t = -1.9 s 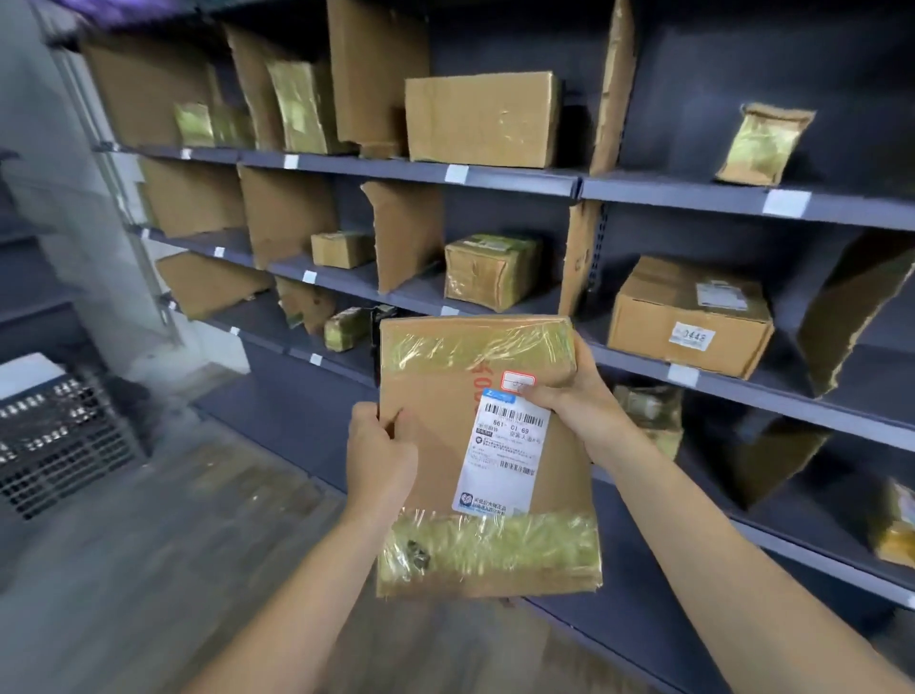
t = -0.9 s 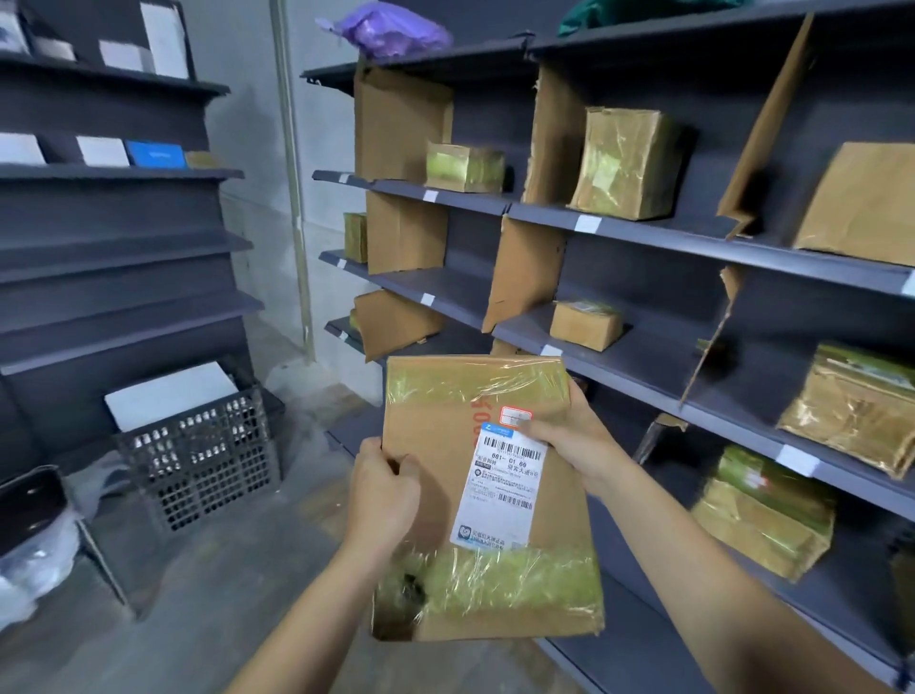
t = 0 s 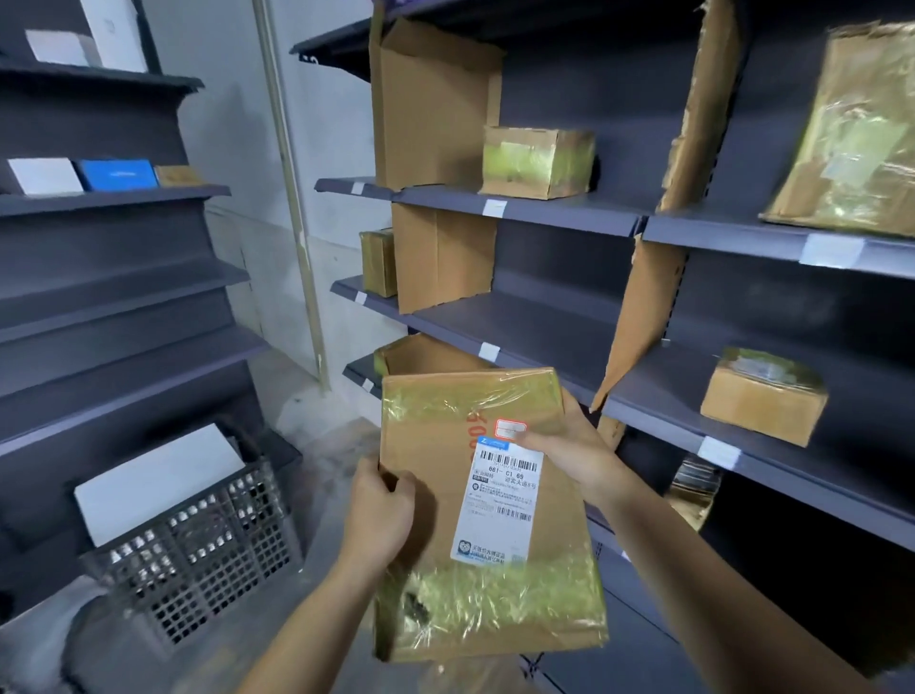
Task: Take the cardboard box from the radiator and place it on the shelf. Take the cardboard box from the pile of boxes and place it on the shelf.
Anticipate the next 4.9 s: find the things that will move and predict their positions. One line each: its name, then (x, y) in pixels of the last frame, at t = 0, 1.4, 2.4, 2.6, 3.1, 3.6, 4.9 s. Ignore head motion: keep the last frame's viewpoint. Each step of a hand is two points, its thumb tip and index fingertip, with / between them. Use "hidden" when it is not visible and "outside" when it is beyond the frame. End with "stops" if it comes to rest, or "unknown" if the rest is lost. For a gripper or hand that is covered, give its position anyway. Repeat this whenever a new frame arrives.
brown cardboard box with yellow tape and shipping label: (489, 515) (458, 328) (496, 285) (496, 283) (481, 276) hidden hidden
left hand: (404, 468)/(396, 461) (424, 312)/(431, 290) (479, 277)/(480, 261) (484, 276)/(482, 264) (503, 328)/(510, 312) outside unknown
right hand: (503, 438)/(525, 388) (523, 312)/(530, 310) (550, 288)/(567, 294) (544, 286)/(571, 291) (540, 322)/(560, 330) outside unknown

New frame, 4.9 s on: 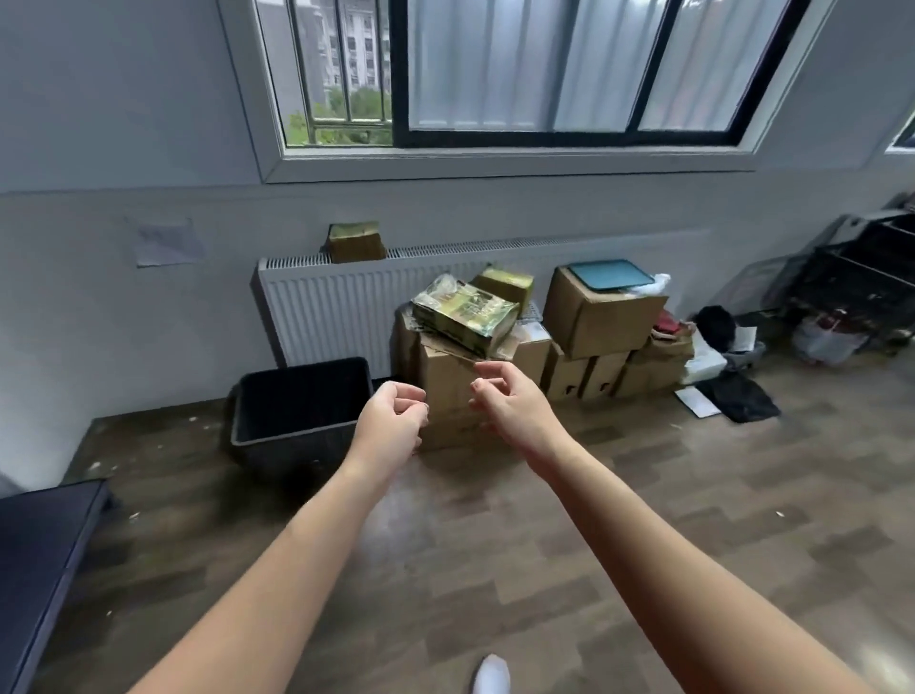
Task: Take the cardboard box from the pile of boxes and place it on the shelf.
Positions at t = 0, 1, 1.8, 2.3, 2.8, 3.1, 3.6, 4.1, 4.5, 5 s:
flat cardboard box with green tree print: (465, 313) (465, 313) (464, 317) (461, 306) (433, 279) (404, 263) (348, 247) (265, 233) (226, 254) (145, 256)
left hand: (419, 407)/(427, 398) (477, 264)/(477, 264) (457, 314)/(454, 328) (439, 310)/(444, 315) (418, 293)/(422, 298) (403, 271)/(390, 278) (341, 217)/(339, 244) (271, 216)/(277, 246) (222, 234)/(221, 279) (142, 220)/(126, 271)
right hand: (475, 380)/(470, 369) (500, 248)/(497, 251) (485, 290)/(485, 288) (473, 279)/(476, 278) (447, 239)/(433, 245) (419, 232)/(400, 223) (357, 223)/(334, 206) (313, 249)/(289, 242) (250, 235)/(231, 241) (166, 223)/(120, 179)

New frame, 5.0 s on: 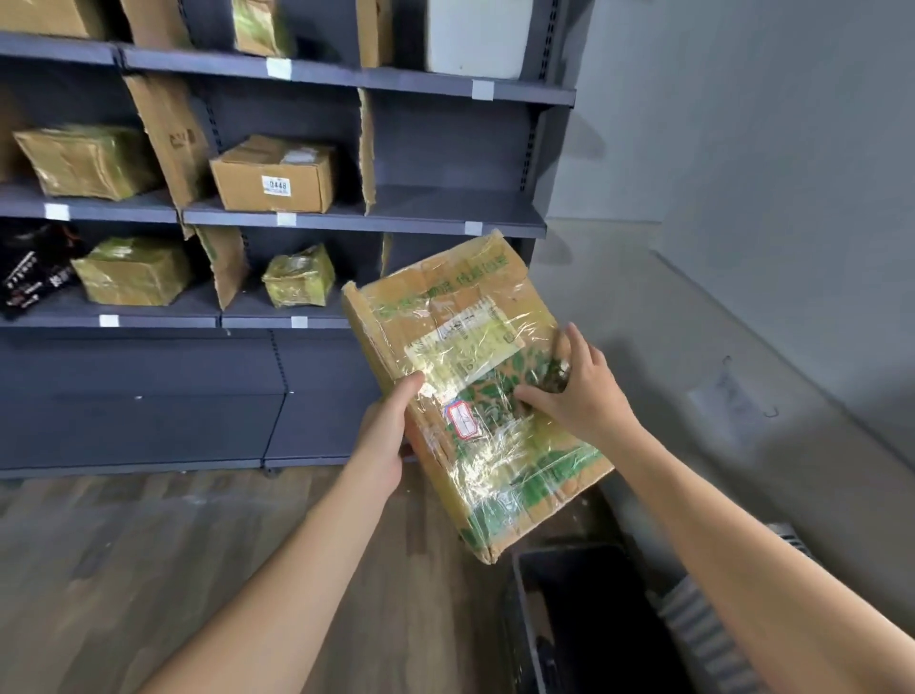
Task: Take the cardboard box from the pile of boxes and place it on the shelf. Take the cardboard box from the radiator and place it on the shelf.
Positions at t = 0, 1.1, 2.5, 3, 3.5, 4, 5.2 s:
flat cardboard box with green tree print: (475, 389) (475, 370) (459, 284) (484, 241) (473, 217) (473, 204) (450, 184)
left hand: (431, 365)/(419, 382) (474, 303)/(465, 301) (389, 238)/(386, 253) (418, 198)/(417, 201) (424, 198)/(421, 178) (452, 198)/(444, 181) (468, 193)/(474, 180)
right hand: (512, 387)/(569, 323) (490, 279)/(496, 226) (505, 210)/(509, 229) (538, 181)/(542, 198) (530, 199)/(534, 189) (513, 187)/(515, 186) (497, 186)/(507, 174)

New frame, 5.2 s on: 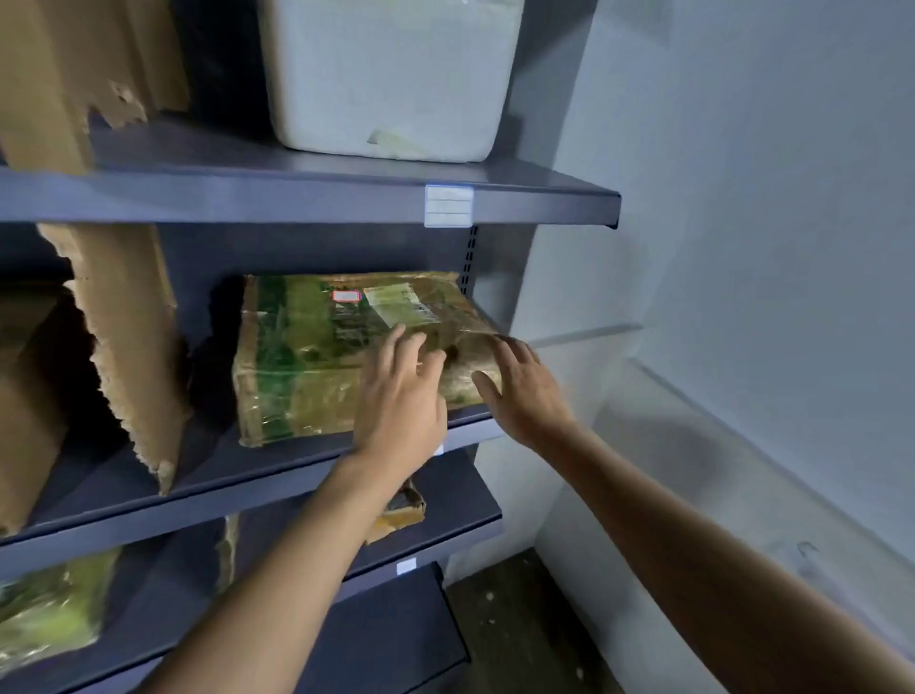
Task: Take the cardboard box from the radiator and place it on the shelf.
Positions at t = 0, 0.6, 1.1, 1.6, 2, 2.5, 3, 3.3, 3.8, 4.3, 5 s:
flat cardboard box with green tree print: (365, 355) (477, 380) stops
left hand: (422, 402)/(429, 369) outside/(912, 671) outside outside outside outside outside outside outside unknown
right hand: (475, 372)/(485, 338) outside unknown

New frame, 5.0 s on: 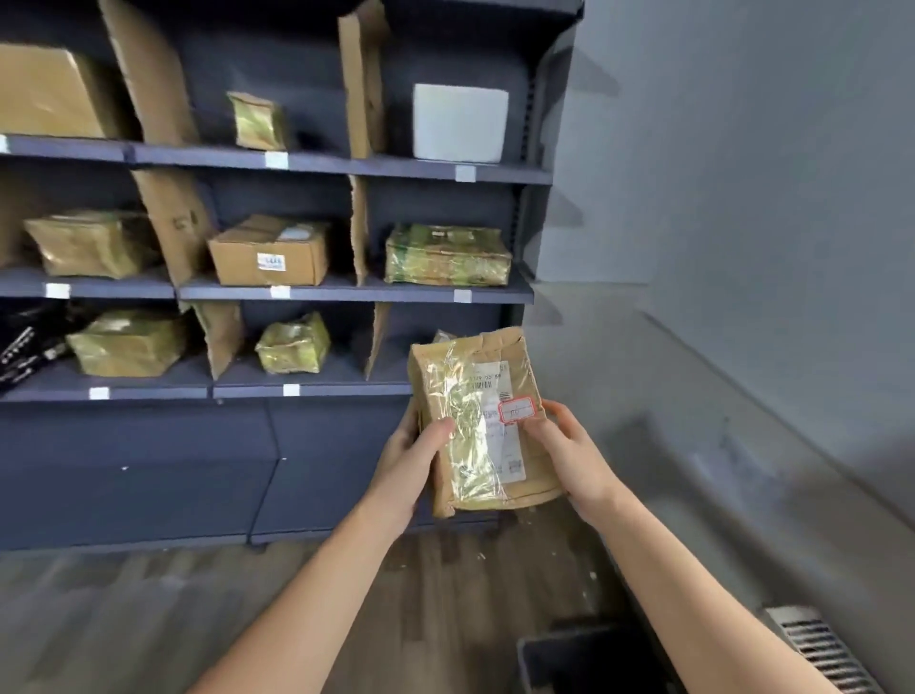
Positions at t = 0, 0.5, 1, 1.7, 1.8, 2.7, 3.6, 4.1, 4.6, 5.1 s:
small crumpled cardboard box with yellow tape: (483, 421) (194, 367) outside outside outside outside outside outside outside outside
left hand: (454, 422)/(455, 398) (58, 361)/(70, 342) outside outside outside outside outside outside outside outside
right hand: (522, 409)/(521, 401) (147, 341)/(177, 337) outside outside outside outside outside outside outside outside

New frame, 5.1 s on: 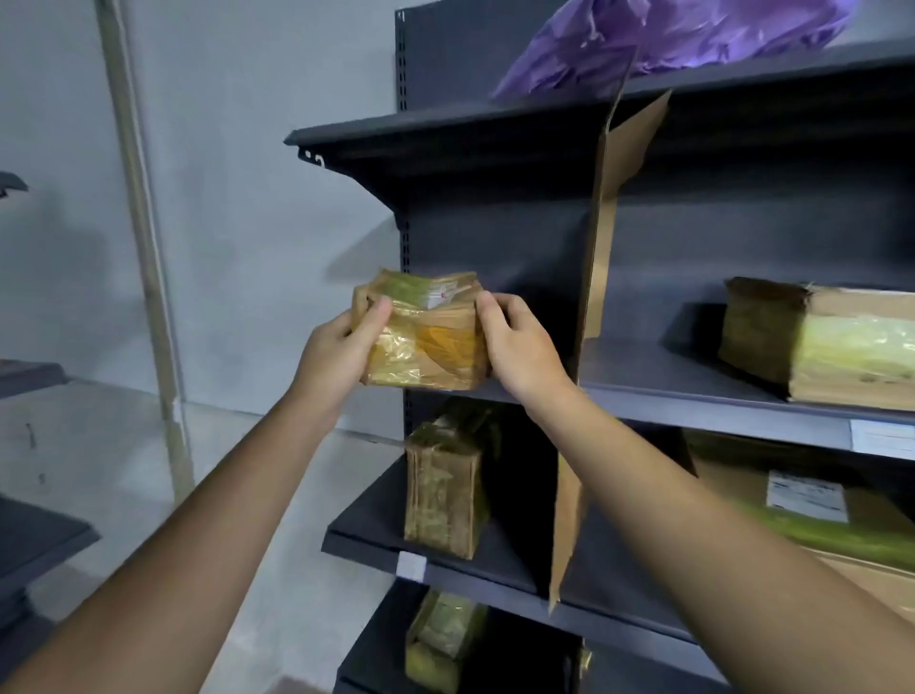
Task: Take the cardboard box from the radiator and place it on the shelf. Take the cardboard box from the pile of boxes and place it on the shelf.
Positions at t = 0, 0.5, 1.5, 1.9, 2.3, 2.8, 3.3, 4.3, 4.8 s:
small crumpled cardboard box with yellow tape: (420, 329) (477, 328) (487, 309) (487, 309) hidden hidden hidden hidden hidden
left hand: (390, 299)/(401, 319) (402, 310)/(401, 311) (465, 433)/(470, 408) outside unknown
right hand: (484, 289)/(478, 298) (467, 294)/(476, 298) (522, 403)/(508, 389) outside unknown

